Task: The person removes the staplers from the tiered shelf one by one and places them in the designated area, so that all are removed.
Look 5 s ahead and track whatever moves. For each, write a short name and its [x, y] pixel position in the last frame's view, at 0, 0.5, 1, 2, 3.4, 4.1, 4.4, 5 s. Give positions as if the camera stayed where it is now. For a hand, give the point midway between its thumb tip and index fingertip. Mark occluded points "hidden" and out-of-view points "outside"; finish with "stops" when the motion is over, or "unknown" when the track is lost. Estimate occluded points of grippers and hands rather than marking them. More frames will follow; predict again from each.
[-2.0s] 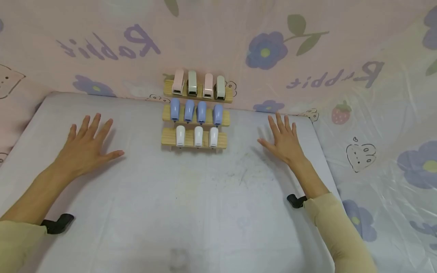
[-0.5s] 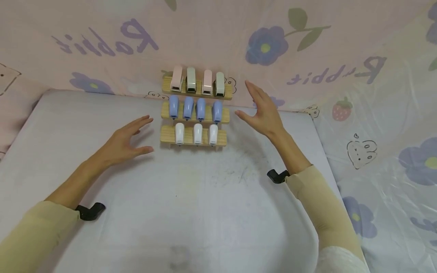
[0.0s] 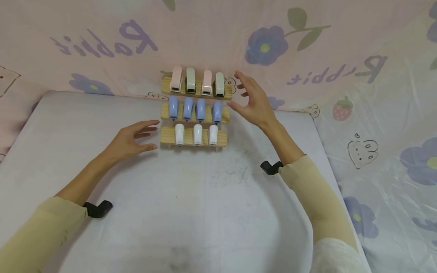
pale green mini stapler: [219, 83] [219, 83] [219, 84] [223, 83] [244, 95] [245, 103] [244, 105] [242, 112]
left hand: [159, 136] [167, 135] [169, 135] stops
right hand: [234, 86] [226, 80] [221, 80] [225, 81] [246, 92] [248, 101] [247, 104] [245, 108]

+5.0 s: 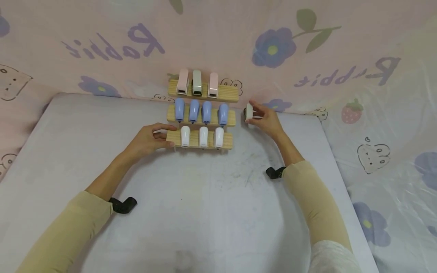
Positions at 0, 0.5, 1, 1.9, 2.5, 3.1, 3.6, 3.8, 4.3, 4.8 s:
right hand: [251, 110] [250, 113] [247, 114] [253, 109] [257, 102] [253, 96] [245, 88] [241, 84] [227, 81] [220, 79]

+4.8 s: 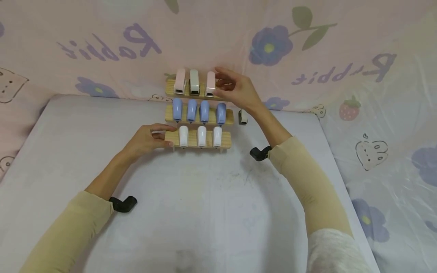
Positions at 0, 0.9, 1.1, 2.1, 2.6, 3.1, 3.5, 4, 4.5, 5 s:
pink mini stapler: [211, 83] [212, 84] [214, 85] [234, 88] [244, 89] [249, 95] [253, 100] [255, 107] [254, 111] [253, 114]
right hand: [217, 79] [214, 82] [217, 82] [237, 85] [247, 87] [252, 93] [257, 98] [259, 105] [259, 110] [256, 112]

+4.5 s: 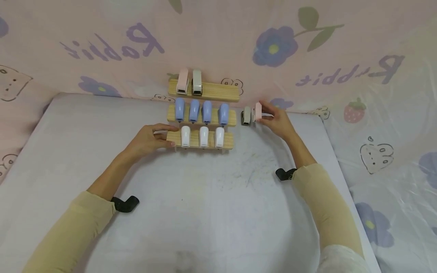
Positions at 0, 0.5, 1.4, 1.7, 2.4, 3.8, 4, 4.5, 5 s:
right hand: [262, 111] [259, 113] [258, 114] [260, 111] [260, 100] [224, 81] [217, 81] [205, 79] [200, 79]

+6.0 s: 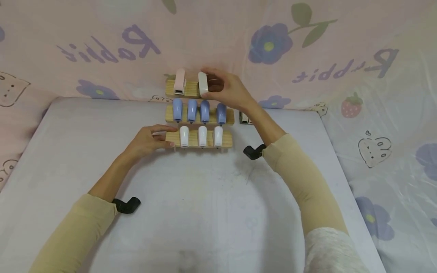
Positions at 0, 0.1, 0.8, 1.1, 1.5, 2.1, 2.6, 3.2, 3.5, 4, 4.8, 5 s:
pale green mini stapler: [203, 84] [206, 83] [224, 85] [237, 86] [244, 90] [257, 102] [263, 107] [261, 114] stops
right hand: [205, 81] [208, 81] [228, 83] [240, 84] [247, 88] [262, 100] [267, 105] [264, 113] [262, 114] [263, 114] [263, 100] [258, 96]

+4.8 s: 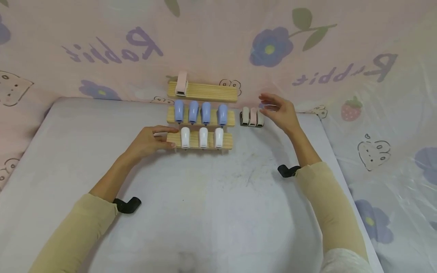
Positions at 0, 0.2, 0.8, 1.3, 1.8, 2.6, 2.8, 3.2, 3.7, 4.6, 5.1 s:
pink mini stapler: [182, 83] [182, 83] [182, 83] [182, 83] [182, 83] [182, 83] [181, 83] [181, 82] [182, 83] [192, 84] [204, 87]
right hand: [264, 102] [259, 98] [241, 93] [220, 85] [202, 82] [187, 79] [185, 80] [181, 81] [181, 81] [192, 81] [205, 83]

